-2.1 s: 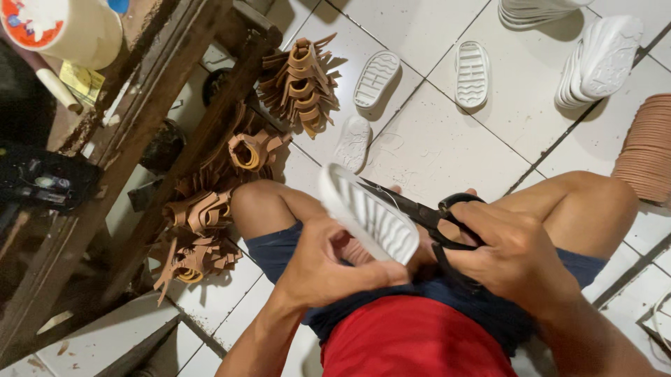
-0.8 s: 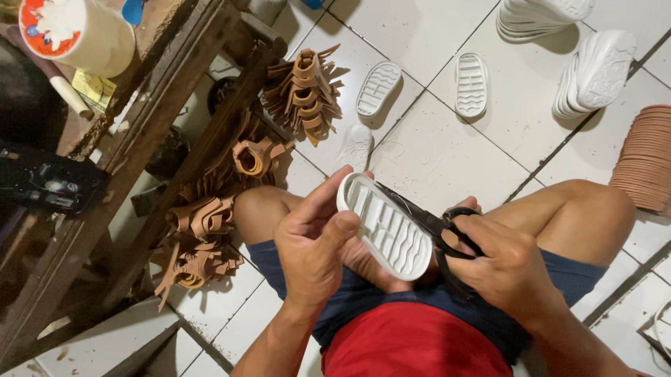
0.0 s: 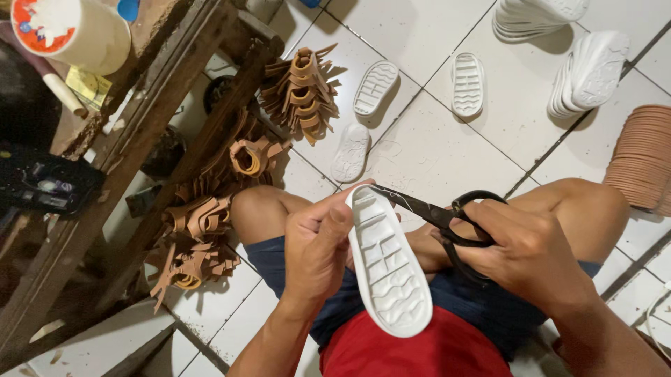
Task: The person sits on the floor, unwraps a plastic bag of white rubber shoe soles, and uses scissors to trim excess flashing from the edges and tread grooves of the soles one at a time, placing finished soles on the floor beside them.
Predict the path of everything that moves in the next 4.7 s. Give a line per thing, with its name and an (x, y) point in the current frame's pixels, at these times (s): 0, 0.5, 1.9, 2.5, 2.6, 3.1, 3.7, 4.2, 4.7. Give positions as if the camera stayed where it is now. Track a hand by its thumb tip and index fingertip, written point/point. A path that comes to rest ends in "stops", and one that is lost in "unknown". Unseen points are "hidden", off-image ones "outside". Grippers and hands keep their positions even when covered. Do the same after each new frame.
black scissors: (440, 218) (437, 210) (437, 217) (441, 225) (439, 225) (433, 226) (426, 212) (439, 221) (438, 231)
white rubber shoe sole: (388, 262) (325, 267) (260, 222) (304, 241) (309, 234) (308, 211) (343, 217) (364, 209) (384, 221)
left hand: (339, 210)/(369, 189) (342, 188)/(378, 212) (342, 213)/(285, 157) (382, 253)/(332, 180) (381, 250)/(337, 183) (369, 244)/(332, 181) (362, 265)/(378, 204) (376, 239)/(368, 167) (406, 264)/(382, 189)
right hand: (452, 229)/(465, 233) (445, 234)/(450, 218) (437, 259)/(447, 220) (454, 259)/(457, 253) (450, 261)/(459, 254) (431, 258)/(450, 253) (429, 228)/(439, 210) (431, 259)/(437, 225) (441, 261)/(454, 243)

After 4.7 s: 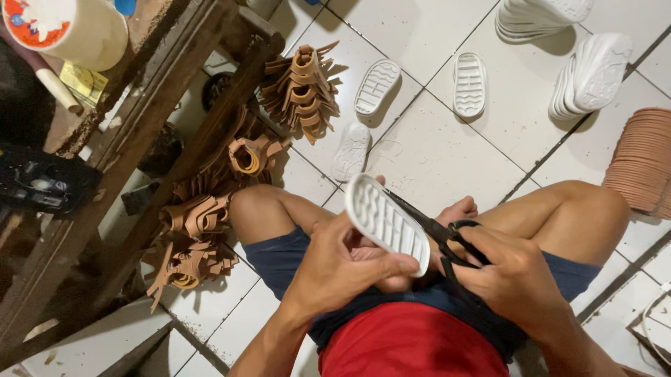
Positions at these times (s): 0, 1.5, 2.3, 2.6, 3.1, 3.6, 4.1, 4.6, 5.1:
black scissors: (440, 234) (470, 169) (448, 212) (445, 227) (444, 226) (435, 213) (441, 219) (449, 214) (444, 209)
white rubber shoe sole: (388, 224) (475, 86) stops
white rubber shoe sole: (377, 86) (377, 86) (352, 154) (379, 182) (379, 190) (395, 219) (393, 226) (392, 258) (328, 258)
left hand: (408, 268)/(384, 191) (398, 122)/(378, 92) (300, 143)/(296, 100) (331, 172)/(322, 118) (338, 188)/(334, 133) (363, 206)/(356, 156) (356, 207)/(358, 162) (351, 203)/(378, 184) (354, 190)/(400, 219)
right hand: (443, 264)/(456, 245) (451, 164)/(445, 179) (439, 246)/(453, 214) (431, 259)/(446, 236) (434, 260)/(445, 250) (442, 229)/(451, 226) (454, 241)/(463, 229) (460, 224)/(476, 238) (455, 227)/(470, 211)

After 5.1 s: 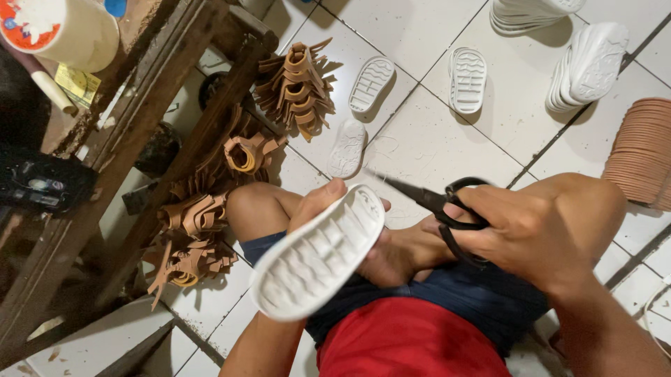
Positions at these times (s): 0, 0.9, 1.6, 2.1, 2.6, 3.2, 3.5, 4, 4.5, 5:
black scissors: (436, 203) (451, 226) (439, 232) (451, 204) (442, 219) (434, 217) (430, 214) (432, 219) (450, 208) (451, 200)
white rubber shoe sole: (319, 252) (312, 226) (352, 207) (359, 225) (366, 201) (384, 219) (384, 235) (358, 268) (350, 255) (388, 259)
left hand: (344, 184)/(390, 214) (384, 240)/(331, 167) (380, 267)/(379, 210) (376, 298)/(397, 197) (326, 209)/(328, 139) (354, 225)/(347, 162) (349, 230)/(355, 173) (328, 216)/(375, 215) (322, 196)/(376, 215) (363, 212)/(397, 198)
right hand: (447, 221)/(461, 204) (441, 268)/(477, 255) (431, 261)/(460, 252) (433, 236)/(424, 217) (433, 248)/(433, 224) (442, 238)/(457, 237) (446, 238)/(465, 241) (441, 233)/(467, 234) (445, 239)/(457, 216) (431, 235)/(425, 227)

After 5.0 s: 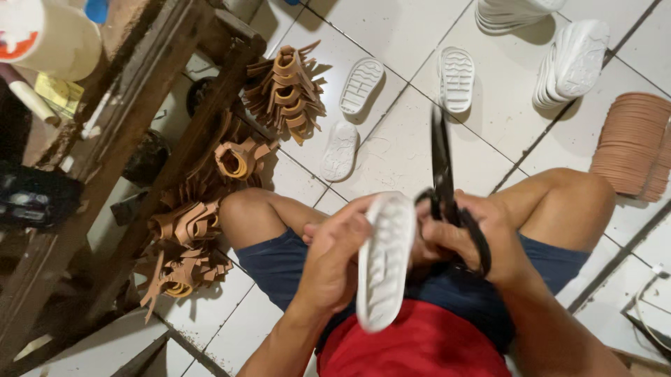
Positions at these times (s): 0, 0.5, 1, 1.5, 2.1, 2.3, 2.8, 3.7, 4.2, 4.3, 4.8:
black scissors: (445, 199) (413, 223) (440, 174) (430, 224) (436, 229) (431, 228) (425, 216) (438, 185) (423, 186) (423, 190) (425, 222)
white rubber shoe sole: (385, 261) (372, 228) (378, 228) (318, 239) (343, 225) (348, 228) (347, 220) (452, 75) stops
white rubber shoe sole: (362, 85) (362, 85) (362, 85) (362, 85) (362, 85) (362, 85) (362, 85) (362, 85) (381, 195) (381, 201) (353, 190)
left hand: (358, 214)/(391, 199) (343, 210)/(356, 177) (412, 267)/(380, 187) (372, 264)/(316, 185) (373, 267)/(356, 188) (374, 270)/(364, 196) (343, 204)/(370, 194) (355, 163)/(339, 124) (354, 198)/(355, 161) (360, 196)/(356, 153) (323, 190)/(319, 140)
right hand: (426, 234)/(421, 226) (431, 234)/(436, 227) (423, 209)/(421, 209) (423, 275)/(445, 214) (434, 266)/(475, 252) (431, 252)/(465, 250) (420, 246)/(419, 231) (417, 184)/(415, 186) (407, 212)/(403, 213) (411, 215)/(408, 219) (418, 254)/(431, 229)

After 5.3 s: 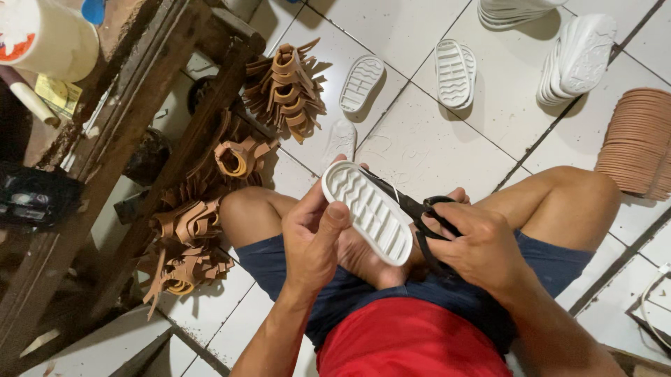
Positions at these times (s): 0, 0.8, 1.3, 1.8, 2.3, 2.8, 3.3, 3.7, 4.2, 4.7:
black scissors: (415, 210) (435, 173) (436, 222) (437, 224) (414, 212) (437, 203) (424, 222) (421, 218) (427, 214) (426, 189)
white rubber shoe sole: (367, 213) (363, 230) (300, 211) (336, 211) (379, 244) (376, 215) (376, 230) (378, 252) (309, 275) (332, 236)
left hand: (341, 208)/(341, 162) (389, 241)/(373, 188) (348, 250)/(321, 168) (367, 261)/(359, 181) (377, 309)/(391, 260) (337, 209)/(329, 157) (345, 224)/(338, 173) (339, 227)/(343, 182) (322, 199)/(373, 227) (386, 247)/(359, 177)
right hand: (426, 233)/(430, 227) (413, 216)/(408, 209) (431, 269)/(457, 235) (442, 247)/(472, 247) (415, 232)/(427, 221) (434, 239)/(417, 230) (444, 246)/(455, 241) (438, 237)/(456, 236) (431, 239)/(441, 222) (418, 227)/(407, 222)

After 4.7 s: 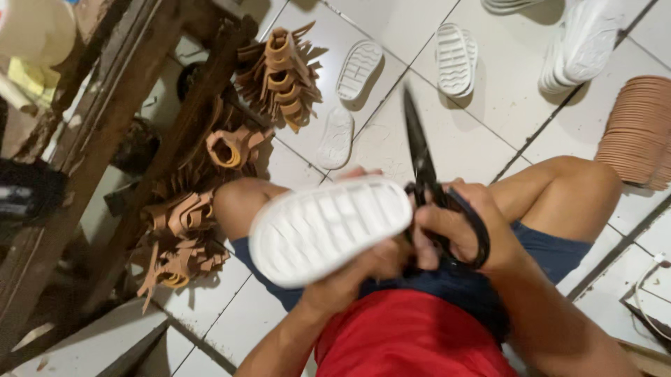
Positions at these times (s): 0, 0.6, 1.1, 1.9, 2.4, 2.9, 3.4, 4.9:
black scissors: (427, 180) (437, 221) (415, 214) (438, 194) (429, 206) (430, 213) (481, 108) (432, 216)
white rubber shoe sole: (330, 230) (305, 238) (360, 236) (370, 202) (363, 233) (369, 201) (489, 43) (467, 56)
white rubber shoe sole: (359, 70) (359, 70) (359, 70) (359, 70) (359, 70) (359, 70) (359, 70) (328, 174)
left hand: (386, 241)/(358, 168) (378, 252)/(337, 182) (381, 296)/(392, 227) (354, 191)/(357, 156) (334, 192)/(394, 211) (331, 190)/(370, 178) (383, 144)/(370, 122) (289, 191)/(267, 124)
right hand: (418, 219)/(407, 214) (431, 260)/(465, 242) (432, 242)/(445, 233) (417, 228)/(423, 216) (435, 222)/(454, 204) (419, 239)/(412, 227) (465, 96)/(454, 113) (428, 261)/(443, 218)

